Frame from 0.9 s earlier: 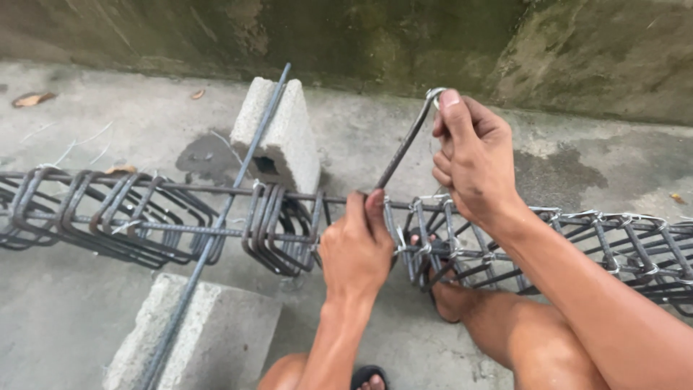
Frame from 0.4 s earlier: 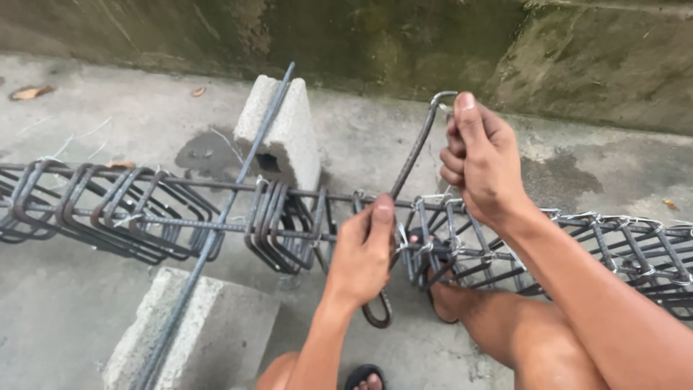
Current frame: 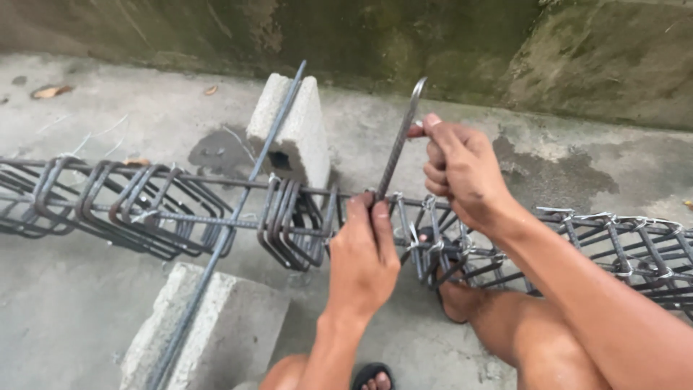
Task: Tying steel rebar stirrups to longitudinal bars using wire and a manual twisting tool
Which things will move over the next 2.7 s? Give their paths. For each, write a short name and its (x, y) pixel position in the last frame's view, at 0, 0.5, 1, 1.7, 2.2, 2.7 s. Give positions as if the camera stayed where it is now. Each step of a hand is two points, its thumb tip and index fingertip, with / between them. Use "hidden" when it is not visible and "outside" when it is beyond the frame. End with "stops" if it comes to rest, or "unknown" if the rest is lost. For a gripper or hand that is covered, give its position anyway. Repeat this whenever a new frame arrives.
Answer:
steel hook twisting tool: (382, 190) (399, 193) (400, 194) (411, 197) (409, 201) (420, 215)
short piece of tie wire: (419, 124) (449, 105) (443, 106) (449, 98) (458, 95) (486, 111)
left hand: (380, 210)/(377, 198) (395, 217)/(393, 185) (397, 214)/(396, 189) (406, 221)/(423, 210) (401, 217)/(424, 209) (409, 235)/(432, 227)
right hand: (433, 115)/(412, 132) (468, 97)/(435, 113) (453, 103)/(433, 114) (465, 106)/(431, 122) (476, 101)/(491, 143) (507, 120)/(532, 150)

